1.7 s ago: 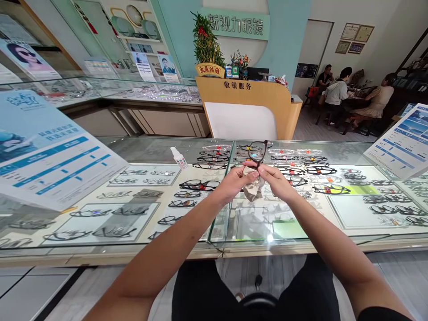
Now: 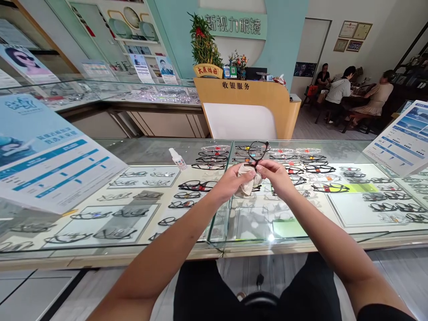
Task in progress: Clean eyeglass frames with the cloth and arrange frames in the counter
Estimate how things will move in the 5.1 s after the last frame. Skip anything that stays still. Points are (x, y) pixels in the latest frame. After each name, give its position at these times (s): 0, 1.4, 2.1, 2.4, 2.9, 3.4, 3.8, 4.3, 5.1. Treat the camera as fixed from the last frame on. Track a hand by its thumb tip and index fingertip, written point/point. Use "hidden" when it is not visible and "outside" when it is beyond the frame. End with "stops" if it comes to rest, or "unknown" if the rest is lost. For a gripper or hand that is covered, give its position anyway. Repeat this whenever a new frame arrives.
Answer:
dark-rimmed eyeglasses: (255, 163) (255, 164) (258, 166) (254, 170) (254, 172) (254, 173) (252, 174) (251, 177) (253, 178)
beige cleaning cloth: (247, 180) (247, 179) (242, 171) (239, 167) (241, 167) (242, 169) (244, 168) (242, 168) (240, 171)
left hand: (259, 173)/(254, 170) (254, 164)/(253, 169) (240, 149)/(248, 158) (231, 144)/(248, 150) (231, 163)/(247, 149) (249, 165)/(252, 154) (251, 167)/(250, 163) (256, 175)/(247, 171) (236, 156)/(243, 160)
right hand: (254, 166)/(256, 168) (254, 165)/(254, 172) (259, 164)/(257, 168) (255, 170)/(254, 173) (253, 171)/(255, 176) (253, 172)/(255, 177) (251, 174)/(253, 178) (251, 178)/(252, 183) (250, 178)/(256, 183)

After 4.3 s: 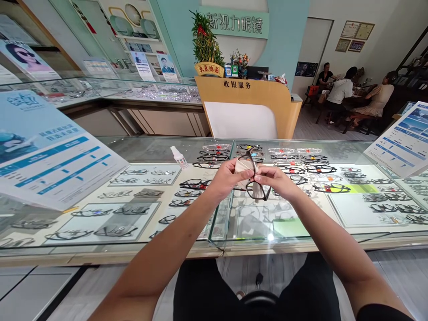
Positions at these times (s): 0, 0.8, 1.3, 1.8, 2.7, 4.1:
beige cleaning cloth: (243, 167) (241, 170) (243, 169) (237, 175) (241, 174) (239, 169)
left hand: (258, 174)/(248, 170) (238, 155)/(245, 160) (252, 172)/(252, 159) (240, 165)/(249, 161) (253, 171)/(243, 172) (244, 156)/(241, 170)

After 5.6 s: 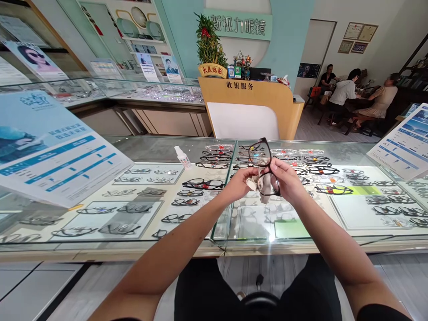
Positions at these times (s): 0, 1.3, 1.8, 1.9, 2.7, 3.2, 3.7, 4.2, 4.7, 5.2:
dark-rimmed eyeglasses: (265, 168) (261, 129) (272, 89) (271, 90) (280, 88) (282, 90) (285, 92) stops
beige cleaning cloth: (253, 183) (324, 148) (329, 127) (325, 126) (332, 115) (333, 116) (335, 118) (333, 120) (331, 121) (329, 120)
left hand: (267, 185)/(258, 182) (254, 137)/(226, 104) (259, 102)/(218, 65) (260, 102)/(217, 68) (258, 102)/(238, 74) (259, 107)/(244, 82) (265, 106)/(246, 84) (264, 109)/(244, 80) (269, 113)/(244, 87) (270, 109)/(243, 85)
right hand: (270, 163)/(269, 172) (311, 112)/(338, 135) (291, 117)/(307, 92) (290, 115)/(305, 89) (296, 105)/(303, 88) (295, 109)/(303, 90) (299, 110)/(304, 104) (299, 114)/(304, 108) (302, 113)/(302, 110) (302, 112)/(300, 109)

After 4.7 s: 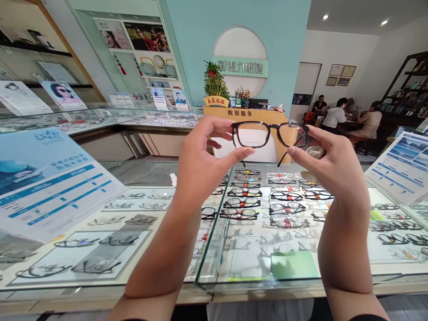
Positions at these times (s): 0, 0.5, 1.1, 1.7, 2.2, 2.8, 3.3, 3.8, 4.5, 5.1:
dark-rimmed eyeglasses: (270, 134) (269, 133) (268, 133) (268, 132) (270, 126) (266, 126) (265, 128) (263, 123) (258, 123) (263, 130)
beige cleaning cloth: (314, 154) (313, 153) (310, 153) (310, 153) (315, 152) (310, 152) (308, 153) (309, 151) (309, 158) (307, 165)
left hand: (257, 148)/(234, 127) (257, 146)/(233, 126) (257, 149)/(234, 123) (257, 149)/(233, 121) (249, 138)/(236, 116) (255, 139)/(232, 114) (263, 145)/(230, 113) (251, 142)/(228, 110) (255, 147)/(209, 101) (263, 148)/(219, 110)
right hand: (288, 148)/(288, 143) (287, 147)/(286, 143) (285, 147)/(285, 145) (284, 148)/(284, 145) (280, 139)/(291, 128) (279, 142)/(280, 136) (281, 143)/(278, 132) (272, 143)/(293, 109) (307, 117)/(297, 111) (305, 115)/(291, 131)

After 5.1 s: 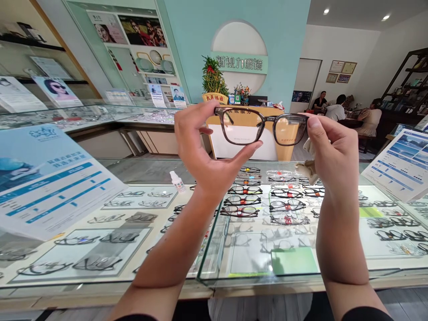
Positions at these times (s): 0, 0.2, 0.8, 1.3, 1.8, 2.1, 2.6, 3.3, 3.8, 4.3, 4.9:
beige cleaning cloth: (308, 162) (308, 163) (306, 163) (305, 163) (309, 165) (312, 166) (314, 165) (306, 164) (305, 166) (303, 160) (294, 157)
left hand: (264, 145)/(220, 105) (266, 147)/(222, 109) (263, 145)/(216, 111) (258, 144)/(219, 109) (258, 144)/(223, 105) (258, 151)/(217, 103) (262, 148)/(224, 103) (257, 144)/(217, 107) (247, 136)/(223, 113) (241, 114)/(253, 127) (259, 127)/(271, 150)
right hand: (308, 111)/(293, 128) (305, 111)/(298, 143) (302, 111)/(296, 141) (299, 114)/(298, 145) (306, 116)/(302, 128) (308, 118)/(299, 123) (312, 114)/(298, 124) (295, 118)/(293, 131) (297, 114)/(298, 133) (283, 138)/(279, 115) (265, 148)/(264, 135)

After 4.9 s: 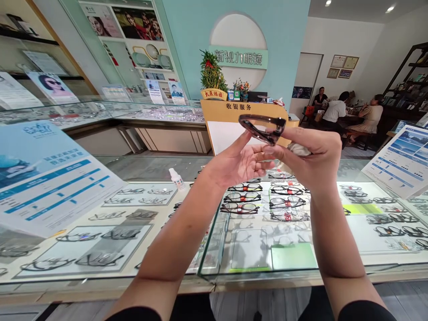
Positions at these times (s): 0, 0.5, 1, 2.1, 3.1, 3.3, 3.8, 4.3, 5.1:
dark-rimmed eyeglasses: (263, 128) (262, 122) (261, 128) (205, 174) (204, 173) (207, 166) (258, 164) (256, 163) (239, 185)
beige cleaning cloth: (294, 153) (288, 147) (290, 150) hidden hidden hidden hidden hidden hidden
left hand: (258, 123)/(270, 147) (280, 136)/(258, 144) (242, 125)/(228, 127) (164, 192)/(162, 194) (165, 192)/(163, 194) (163, 192)/(162, 194) (164, 190)/(161, 192) (239, 176)/(237, 179) (248, 184)/(239, 190)
right hand: (265, 144)/(264, 132) (260, 140)/(270, 135) (264, 137)/(270, 144) (210, 188)/(210, 188) (211, 176)/(211, 173) (216, 167)/(218, 167) (265, 171)/(263, 168) (264, 170)/(262, 168) (250, 182)/(245, 179)

